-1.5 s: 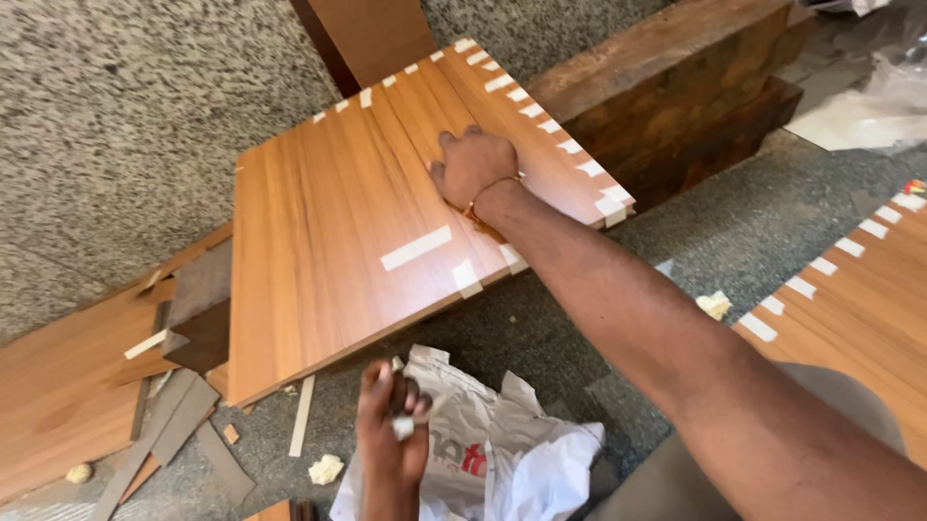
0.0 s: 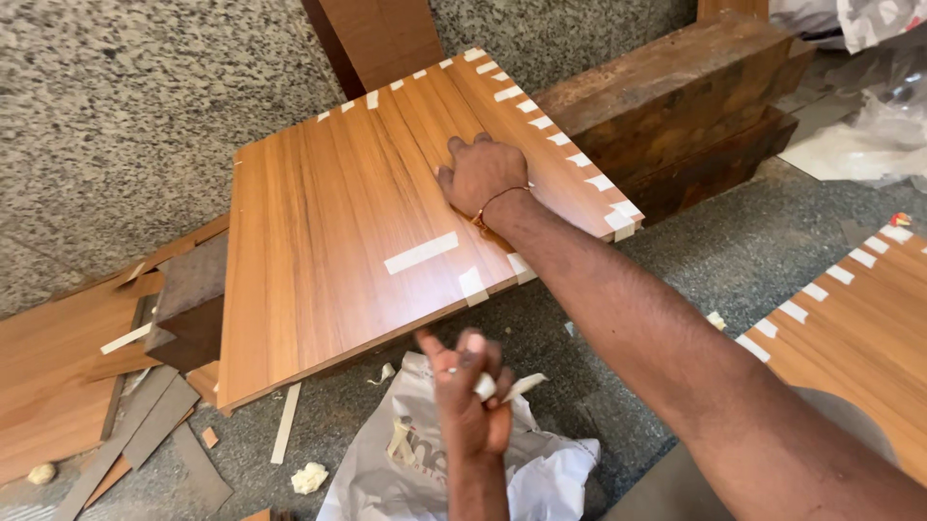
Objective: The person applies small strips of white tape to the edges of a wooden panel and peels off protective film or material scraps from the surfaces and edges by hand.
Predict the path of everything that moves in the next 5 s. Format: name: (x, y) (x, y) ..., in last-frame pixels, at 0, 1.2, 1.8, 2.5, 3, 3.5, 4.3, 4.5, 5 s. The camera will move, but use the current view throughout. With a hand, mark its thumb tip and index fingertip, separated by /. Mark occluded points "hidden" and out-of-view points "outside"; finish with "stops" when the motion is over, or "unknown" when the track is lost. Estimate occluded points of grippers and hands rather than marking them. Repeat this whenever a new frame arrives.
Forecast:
wad of white tape scraps: (492, 386) (468, 333) (458, 321) (457, 321) (456, 325) (459, 332) (457, 323) (459, 325) (461, 388)
left hand: (480, 343)/(415, 326) (425, 318)/(429, 307) (415, 309)/(421, 301) (408, 313)/(418, 302) (400, 311)/(412, 303) (407, 314)/(414, 314) (401, 307)/(414, 296) (403, 313)/(420, 299) (448, 386)/(456, 378)

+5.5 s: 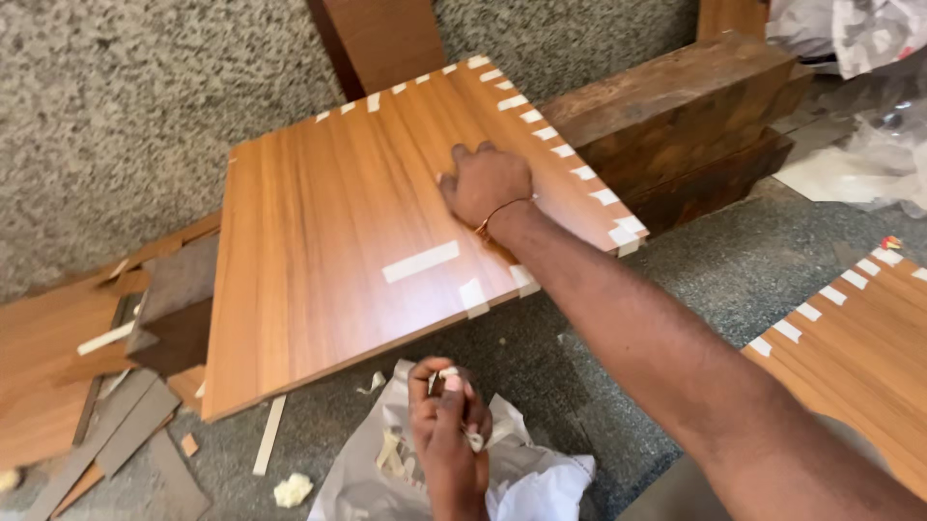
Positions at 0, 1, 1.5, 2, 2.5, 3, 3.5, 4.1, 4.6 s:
wad of white tape scraps: (455, 388) hidden hidden hidden hidden (487, 367) (482, 408) (491, 381) (487, 375)
white tape strip: (472, 297) (475, 312) (478, 311) (471, 294) (480, 327) hidden hidden hidden hidden
left hand: (451, 376)/(447, 366) (460, 293)/(467, 291) (467, 295)/(472, 298) (471, 287)/(472, 275) (477, 357)/(466, 352) (477, 365)/(472, 345) (462, 376)/(471, 345) (465, 317)/(474, 316) (469, 316)/(463, 320)

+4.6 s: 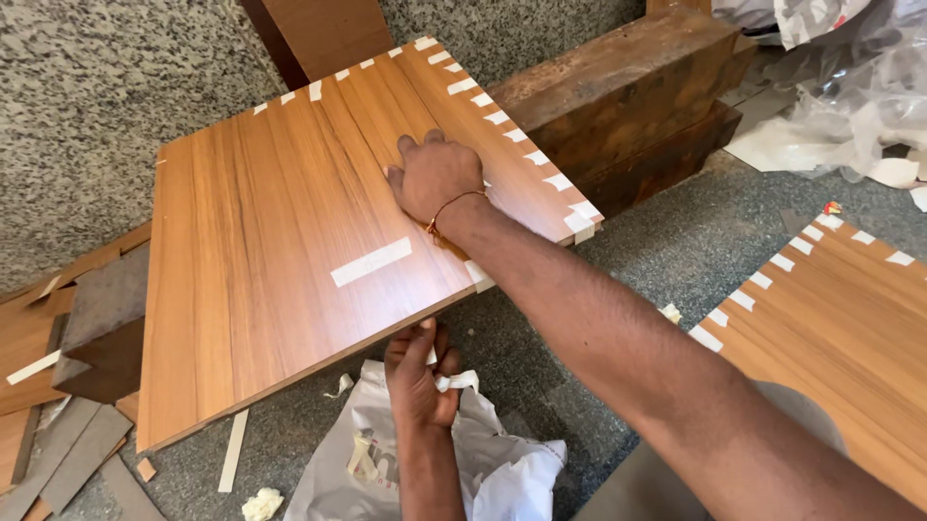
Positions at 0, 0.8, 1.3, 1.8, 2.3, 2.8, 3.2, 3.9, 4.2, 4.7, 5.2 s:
wad of white tape scraps: (453, 379) (465, 345) (455, 391) (444, 443) (424, 456) (432, 451) (437, 449) hidden hidden hidden (622, 407)
left hand: (431, 319)/(426, 324) (434, 309)/(441, 314) (403, 322)/(401, 307) (418, 426)/(429, 420) (399, 434)/(434, 417) (430, 405)/(458, 413) (415, 410)/(401, 391) (440, 413)/(454, 368) (448, 428)/(451, 381) (384, 439)/(442, 359) (442, 371)/(385, 324)
right hand: (391, 170)/(413, 154) (392, 175)/(413, 156) (393, 174)/(412, 155) (421, 113)/(434, 126) (418, 510)/(406, 441) (434, 475)/(429, 422) (477, 386)/(462, 402) (453, 440)/(440, 391) (440, 429)/(445, 377) (480, 416)/(459, 376) (622, 240)/(612, 239)

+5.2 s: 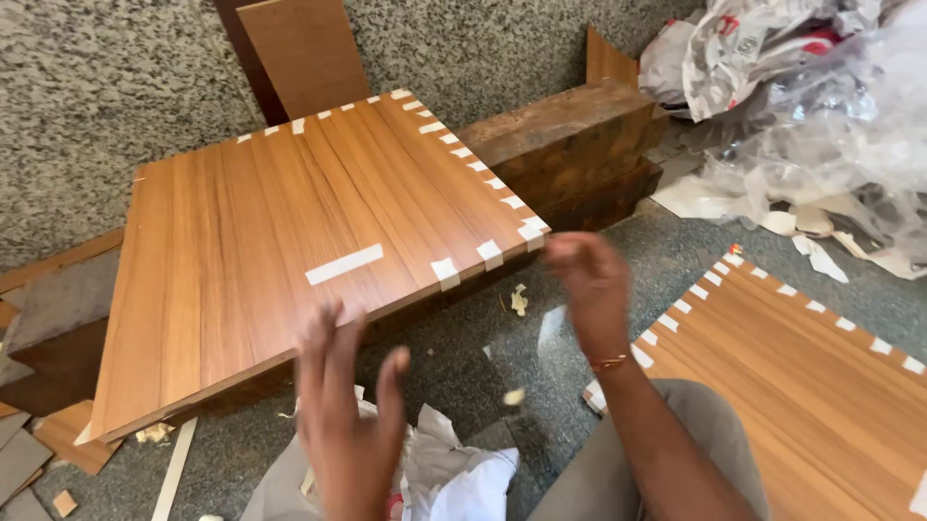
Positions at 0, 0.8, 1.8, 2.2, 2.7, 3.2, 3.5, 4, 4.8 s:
white tape strip: (445, 272) (440, 274) (442, 277) (447, 296) hidden hidden hidden hidden hidden
left hand: (409, 360)/(361, 312) (341, 312)/(350, 245) (341, 317)/(349, 248) (336, 307)/(348, 248) (340, 301)/(348, 246) (339, 310)/(349, 252) stops
right hand: (562, 253)/(555, 253) (435, 260)/(432, 262) (438, 270)/(442, 266) (459, 317)/(448, 315) (430, 366)/(435, 369) (484, 239)/(487, 239) (494, 242)/(492, 241) (492, 259)/(473, 262) (486, 254)/(491, 252)

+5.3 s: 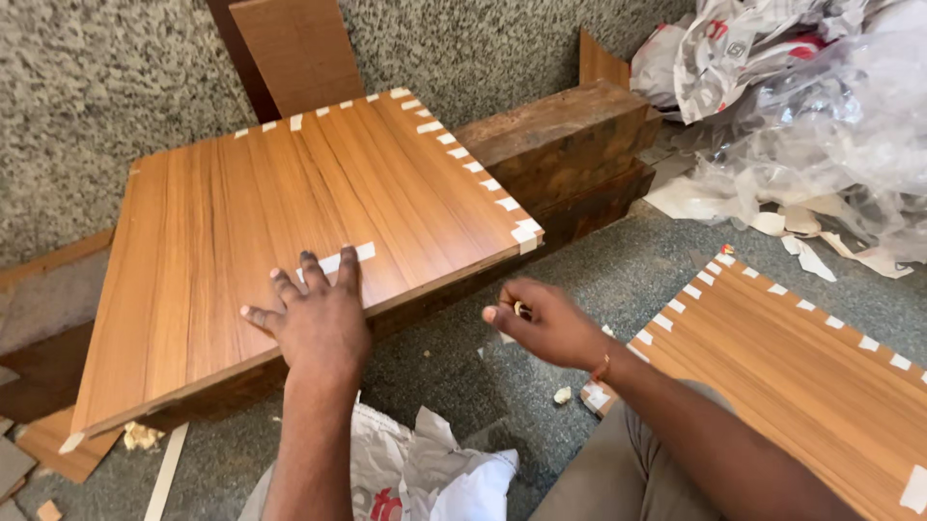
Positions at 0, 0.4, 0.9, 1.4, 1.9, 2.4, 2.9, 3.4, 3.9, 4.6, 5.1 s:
white tape strip: (519, 308) (504, 286) (504, 295) (500, 294) (493, 296) (505, 287) (484, 326) (507, 298) (506, 292) (502, 289) (483, 324)
right hand: (488, 320)/(507, 322) (473, 284)/(486, 279) (484, 276)/(490, 277) (485, 278)/(491, 276) (485, 273)/(479, 281) (480, 277)/(482, 274) (487, 274)/(485, 278) (486, 276)/(491, 271) (493, 272)/(493, 271) (480, 285)/(482, 282) (482, 278)/(484, 280)

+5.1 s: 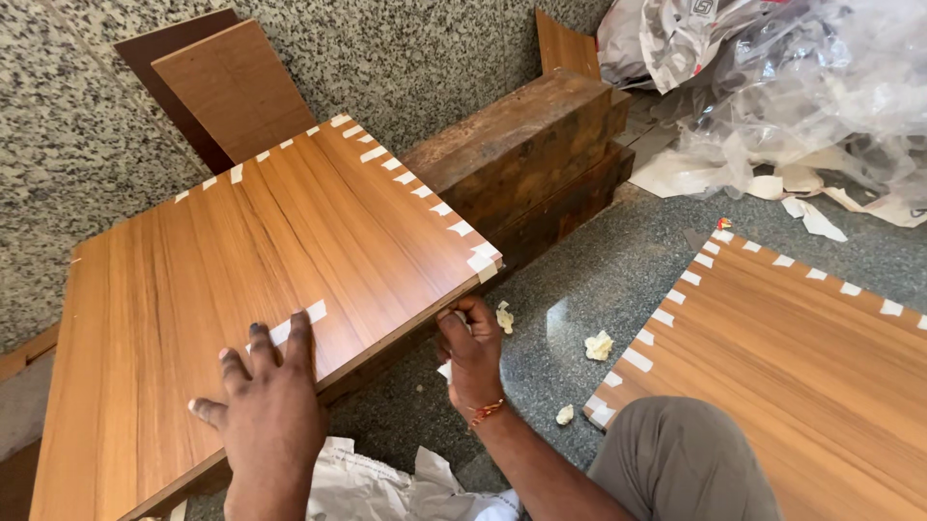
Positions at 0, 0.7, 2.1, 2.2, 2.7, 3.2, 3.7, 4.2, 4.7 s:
white tape strip: (448, 368) (463, 326) (500, 236) (472, 227) hidden hidden hidden hidden hidden
left hand: (280, 392)/(296, 314) (283, 390)/(295, 312) (334, 380)/(306, 314) (376, 382)/(346, 348) (439, 313)/(435, 302) (448, 306)/(438, 295) (445, 310)/(436, 302) (445, 312)/(437, 298) (450, 302)/(446, 289)
right hand: (441, 316)/(444, 316) (440, 322)/(444, 309) (515, 239)/(504, 226) (480, 207)/(464, 211) (424, 230)/(425, 219) (418, 221)/(422, 212) stops

